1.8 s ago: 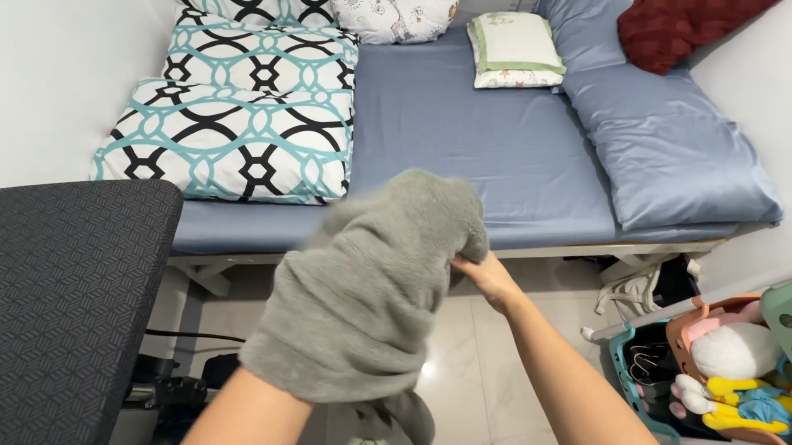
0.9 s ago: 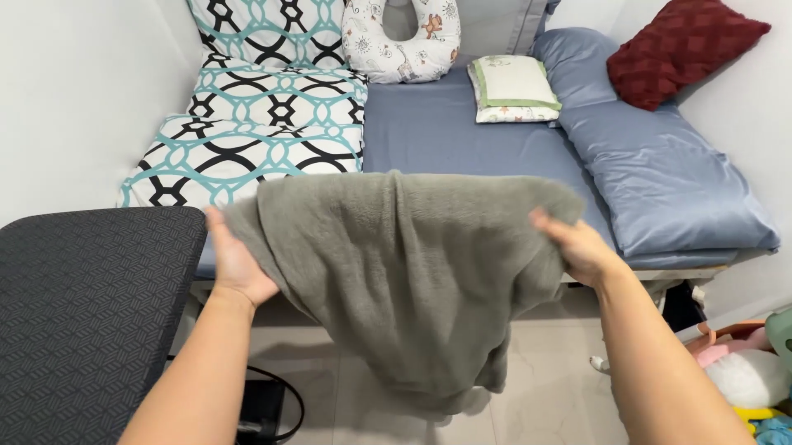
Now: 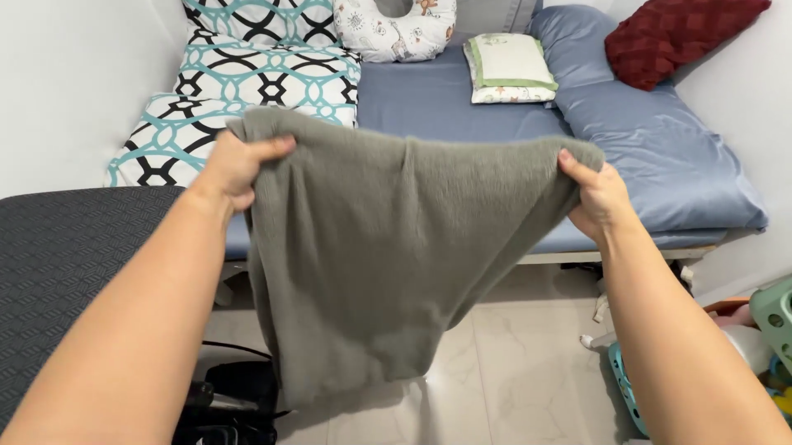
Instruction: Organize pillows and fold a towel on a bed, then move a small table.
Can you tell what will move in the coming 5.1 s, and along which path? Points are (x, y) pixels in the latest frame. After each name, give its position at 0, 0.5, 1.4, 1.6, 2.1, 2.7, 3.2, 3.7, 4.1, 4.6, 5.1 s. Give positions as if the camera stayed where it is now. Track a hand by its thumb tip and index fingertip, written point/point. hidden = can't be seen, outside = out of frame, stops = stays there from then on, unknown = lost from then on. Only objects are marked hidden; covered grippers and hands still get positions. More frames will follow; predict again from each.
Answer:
gray-green fleece towel: (390, 247) (396, 220) (432, 106) (446, 76) (428, 176) (428, 164) (489, 104) (677, 104) (658, 139) (664, 139) (655, 130)
dark red cushion: (674, 37) (674, 37) (674, 37) (674, 37) (674, 37) (674, 37) (674, 37) (674, 37) (674, 37) (674, 37) (695, 24)
left hand: (291, 140)/(296, 130) (287, 152)/(294, 145) outside outside (359, 236)/(344, 232) (396, 170)/(395, 196) (444, 68)/(450, 70) (607, 55)/(596, 74) (620, 144)/(595, 156) (643, 138)/(626, 143) (625, 106)/(606, 121)
right hand: (561, 158)/(550, 151) (512, 166)/(505, 142) outside outside (523, 216)/(518, 214) (473, 171)/(473, 189) (548, 117)/(539, 118) (663, 156)/(668, 161) (741, 150)/(746, 163) (712, 147)/(712, 158) (696, 48)/(706, 65)

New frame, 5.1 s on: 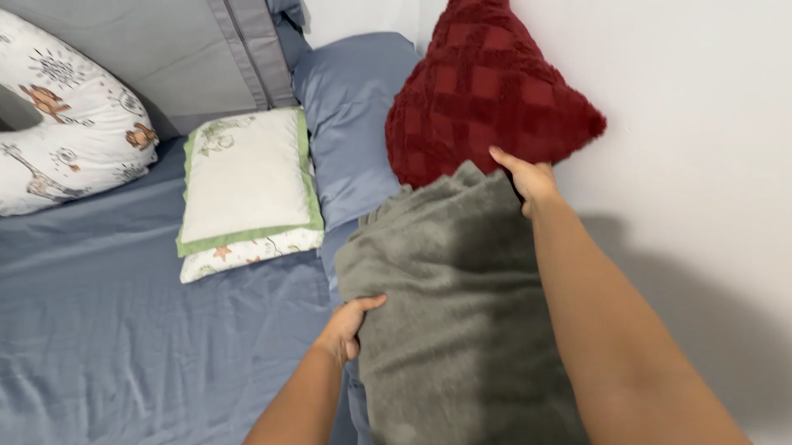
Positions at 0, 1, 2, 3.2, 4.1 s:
gray-green fleece towel: (458, 315) (451, 323) (488, 374) (488, 374) hidden
dark red cushion: (485, 101) (454, 123) (454, 123) (454, 123) hidden
left hand: (383, 297)/(379, 298) (392, 342)/(363, 334) outside/(422, 435) outside unknown
right hand: (494, 152)/(530, 166) (514, 290)/(552, 282) outside/(523, 386) outside outside

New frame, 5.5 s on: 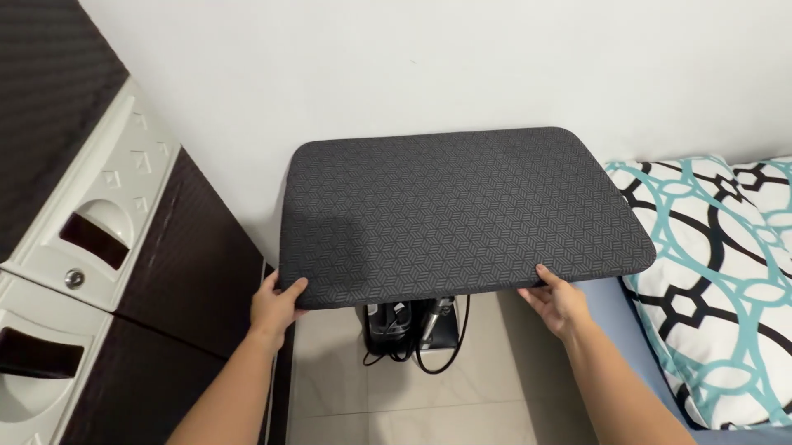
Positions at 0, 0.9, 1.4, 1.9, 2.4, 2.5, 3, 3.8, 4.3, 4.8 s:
small table with dark patterned ironing top: (458, 216) (472, 225) (533, 259) (538, 295) (525, 300) (529, 308) (542, 395) (550, 428) (582, 383) (591, 416)
left hand: (304, 281)/(290, 269) (329, 226)/(308, 214) (380, 207)/(368, 190) (446, 194)/(438, 152) (468, 184)/(462, 153) (475, 185)/(470, 154) (575, 231)/(596, 205) (703, 320)/(752, 316) (763, 339)/outside (766, 332)/(738, 318)
right hand: (541, 268)/(533, 272) (631, 238)/(666, 231) (751, 340)/(765, 375) outside outside outside outside outside outside outside

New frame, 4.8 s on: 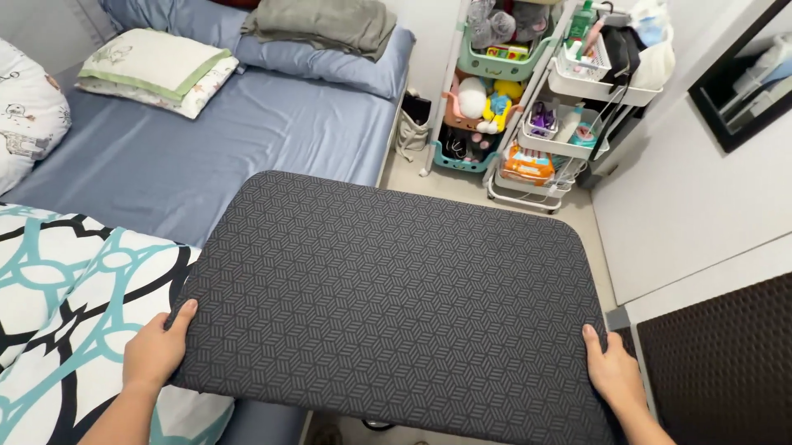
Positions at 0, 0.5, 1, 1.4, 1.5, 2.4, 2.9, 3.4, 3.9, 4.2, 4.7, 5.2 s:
small table with dark patterned ironing top: (396, 303) (404, 291) (393, 287) (393, 275) (386, 281) (399, 284) (394, 289) (390, 287) (387, 286) (394, 288) stops
left hand: (194, 304)/(180, 328) (209, 306)/(196, 332) (195, 296)/(178, 310) (184, 312)/(190, 337) (172, 319)/(187, 341) (220, 289)/(199, 260) (221, 300)/(192, 274) (208, 300)/(189, 276) (203, 296)/(181, 275) (282, 289)/(263, 257) (259, 283)/(232, 264) (296, 225)/(279, 206)
right hand: (589, 329)/(605, 340) (588, 310)/(610, 332) (579, 318)/(603, 334) (576, 324)/(602, 331) (577, 334)/(596, 340) (555, 320)/(605, 301) (557, 318)/(578, 299) (561, 316)/(584, 301) (572, 322)/(589, 306) (490, 299)/(525, 269) (534, 311)/(574, 302) (499, 251)/(531, 236)

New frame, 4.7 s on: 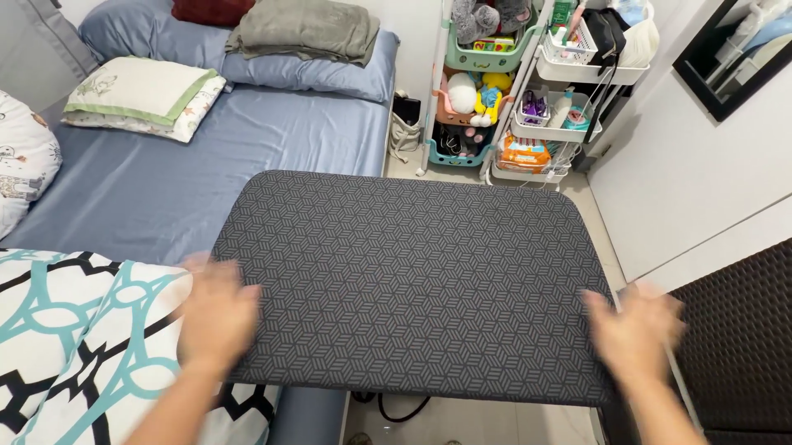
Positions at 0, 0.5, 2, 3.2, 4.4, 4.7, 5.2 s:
small table with dark patterned ironing top: (415, 282) (415, 282) (401, 288) (392, 294) (413, 309) stops
left hand: (275, 284)/(246, 266) (307, 223)/(289, 204) (226, 360)/(171, 322) (177, 344)/(174, 335) (334, 284)/(312, 249) (319, 265)/(314, 249) outside
right hand: (554, 298)/(595, 287) (516, 239)/(547, 221) (592, 347)/(613, 324) (577, 316)/(602, 295) (498, 290)/(522, 254) (714, 355)/(750, 356) outside

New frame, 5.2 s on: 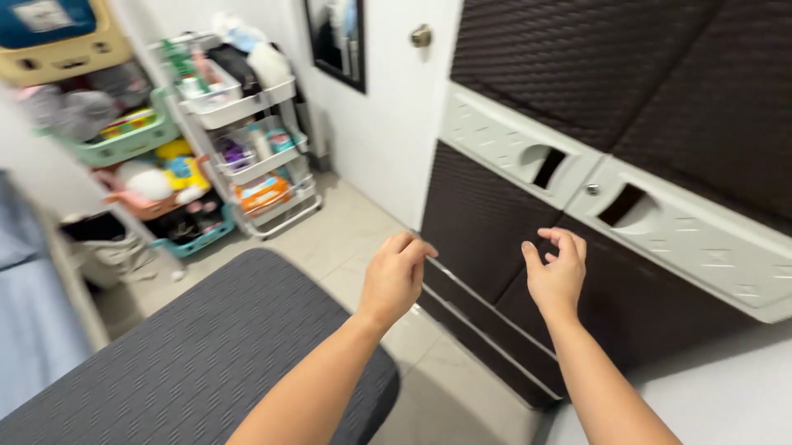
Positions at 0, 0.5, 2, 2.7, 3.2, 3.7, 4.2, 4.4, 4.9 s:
dark brown woven wardrobe door: (520, 148) (484, 153) (451, 65) stops
dark brown woven wardrobe door: (693, 241) (704, 215) (782, 272) outside hidden hidden hidden hidden hidden
left hand: (419, 256)/(430, 254) (556, 193)/(557, 172) (389, 192)/(389, 175) (482, 166)/(492, 137) (520, 16)/outside outside outside outside outside
right hand: (526, 246)/(538, 235) (579, 211)/(601, 196) (586, 305)/(594, 287) (519, 170)/(529, 127) outside outside outside outside outside

